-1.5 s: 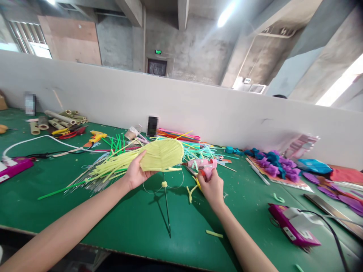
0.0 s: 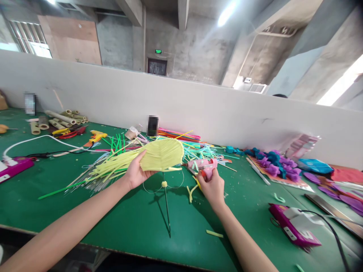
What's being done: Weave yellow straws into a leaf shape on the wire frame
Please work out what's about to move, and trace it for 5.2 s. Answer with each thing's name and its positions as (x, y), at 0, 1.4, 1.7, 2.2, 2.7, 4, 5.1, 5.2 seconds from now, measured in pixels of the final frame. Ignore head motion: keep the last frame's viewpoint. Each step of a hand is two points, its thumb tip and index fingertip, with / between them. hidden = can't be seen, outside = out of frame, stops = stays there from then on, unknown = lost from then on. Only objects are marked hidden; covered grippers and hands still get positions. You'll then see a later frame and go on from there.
yellow woven leaf on wire frame: (162, 155) (162, 155) (163, 156) (163, 158) (166, 160) (168, 161) stops
pink hot glue gun: (204, 165) (210, 162) (233, 172) (234, 177) stops
left hand: (148, 152)/(156, 152) (147, 152)/(156, 152) (148, 153)/(156, 153) (151, 157)/(156, 154) (158, 166)/(161, 157) (160, 169)/(164, 158) stops
right hand: (200, 173)/(207, 177) (205, 170)/(212, 170) (228, 175)/(235, 176) (192, 173)/(194, 170) (185, 174)/(186, 178) (193, 167)/(194, 172) (189, 170)/(184, 175) (189, 170)/(183, 176)

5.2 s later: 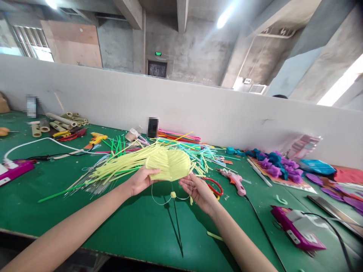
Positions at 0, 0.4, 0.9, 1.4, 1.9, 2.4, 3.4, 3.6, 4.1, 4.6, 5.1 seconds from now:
yellow woven leaf on wire frame: (168, 165) (169, 165) (169, 166) (170, 166) (168, 164) (169, 165) (168, 165) (162, 159) (154, 155) stops
scissors with red and yellow handles: (212, 186) (212, 186) (212, 186) (212, 186) (212, 186) (212, 186) (212, 186) (201, 182) (203, 171) (192, 187) (206, 170)
left hand: (161, 172)/(164, 160) (162, 171)/(164, 160) (162, 172)/(164, 160) (161, 172)/(165, 161) (160, 170)/(163, 160) (160, 170)/(163, 160) (159, 165)/(164, 165) (152, 159)/(159, 160) (150, 159)/(154, 156) stops
right hand: (189, 172)/(184, 178) (187, 174)/(184, 178) (187, 174)/(186, 179) (187, 175)/(186, 179) (190, 173)/(186, 178) (190, 175)/(188, 177) (190, 173)/(185, 177) (208, 188)/(207, 177) (199, 179)/(204, 167) (192, 173)/(190, 183) (197, 176)/(204, 163)

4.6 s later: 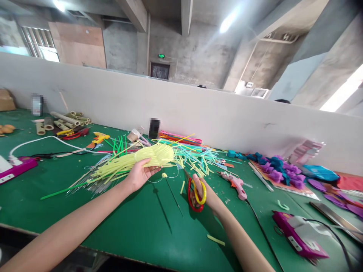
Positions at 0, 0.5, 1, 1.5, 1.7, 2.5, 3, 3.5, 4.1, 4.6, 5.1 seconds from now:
yellow woven leaf on wire frame: (155, 156) (156, 156) (156, 153) (159, 155) (159, 154) (158, 155) (160, 157) (159, 157) (168, 165) stops
scissors with red and yellow handles: (193, 189) (208, 172) (188, 179) (190, 176) (190, 175) (188, 176) (186, 179) (193, 179) (191, 198) stops
left hand: (151, 161)/(155, 157) (151, 160)/(155, 157) (151, 158)/(157, 156) (154, 161)/(160, 159) (153, 161)/(160, 159) (153, 162)/(161, 160) (154, 162)/(163, 161) (153, 161)/(160, 159) (158, 167)/(165, 167) stops
right hand: (194, 176)/(191, 185) (199, 178)/(206, 165) (187, 189)/(189, 174) (188, 184)/(193, 172) (189, 184)/(193, 173) (190, 183)/(191, 175) (187, 185)/(190, 183) (193, 183)/(194, 179) (185, 181)/(183, 184) stops

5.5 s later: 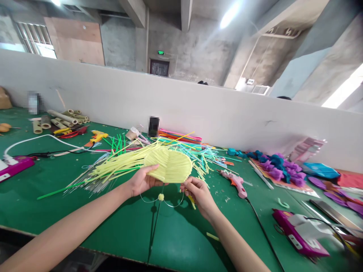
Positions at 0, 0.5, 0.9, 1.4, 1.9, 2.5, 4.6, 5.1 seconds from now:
yellow woven leaf on wire frame: (168, 165) (169, 165) (169, 165) (168, 163) (168, 163) (169, 165) (170, 163) (169, 195)
scissors with red and yellow handles: (192, 199) (192, 199) (192, 199) (192, 199) (192, 199) (192, 199) (207, 167) (203, 177)
left hand: (159, 167)/(165, 167) (157, 163)/(167, 165) (157, 163)/(168, 165) (155, 158)/(167, 161) (155, 159)/(168, 162) (154, 158)/(168, 162) (155, 161)/(157, 161) (156, 167)/(166, 174)
right hand: (184, 182)/(185, 187) (184, 182)/(188, 189) (184, 182)/(188, 189) (185, 177)/(183, 184) (185, 177)/(184, 183) (185, 179)/(186, 185) (205, 176)/(208, 161) (205, 182)/(203, 169)

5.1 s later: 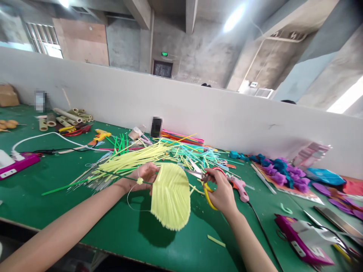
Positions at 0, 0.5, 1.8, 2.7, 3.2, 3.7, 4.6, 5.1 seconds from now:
yellow woven leaf on wire frame: (170, 196) (173, 203) (170, 215) (169, 217) (166, 222) (168, 211) (172, 183) (169, 185)
scissors with red and yellow handles: (205, 179) (190, 187) (190, 180) (189, 182) (192, 185) (215, 193) stops
left hand: (158, 167)/(168, 174) (162, 164)/(174, 174) (162, 165)/(174, 172) (161, 164)/(177, 179) (161, 200)/(165, 197) unknown
right hand: (207, 184)/(205, 171) (196, 189)/(187, 178) (194, 180)/(189, 177) (191, 177)/(193, 180) (194, 186)/(190, 181) (178, 175)/(177, 178) (193, 170)/(190, 170) (188, 174)/(187, 176)

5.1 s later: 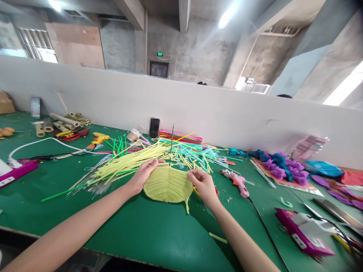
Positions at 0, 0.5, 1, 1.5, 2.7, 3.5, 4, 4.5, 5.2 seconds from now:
yellow woven leaf on wire frame: (168, 184) (169, 185) (169, 200) (168, 203) (170, 188) (170, 184) (170, 176) (172, 167) (174, 173)
left hand: (159, 161)/(164, 161) (160, 161)/(165, 162) (170, 180)/(171, 180) (169, 182)/(165, 186) (167, 178)/(167, 174) (168, 176)/(167, 172) (166, 168)/(166, 167) (147, 151)/(161, 156) (163, 167)/(165, 162)
right hand: (188, 173)/(187, 175) (188, 173)/(187, 176) (177, 180)/(175, 182) (174, 184)/(174, 188) (179, 179)/(175, 178) (177, 182)/(174, 178) (181, 177)/(177, 176) (181, 180)/(180, 174) (193, 168)/(183, 169)

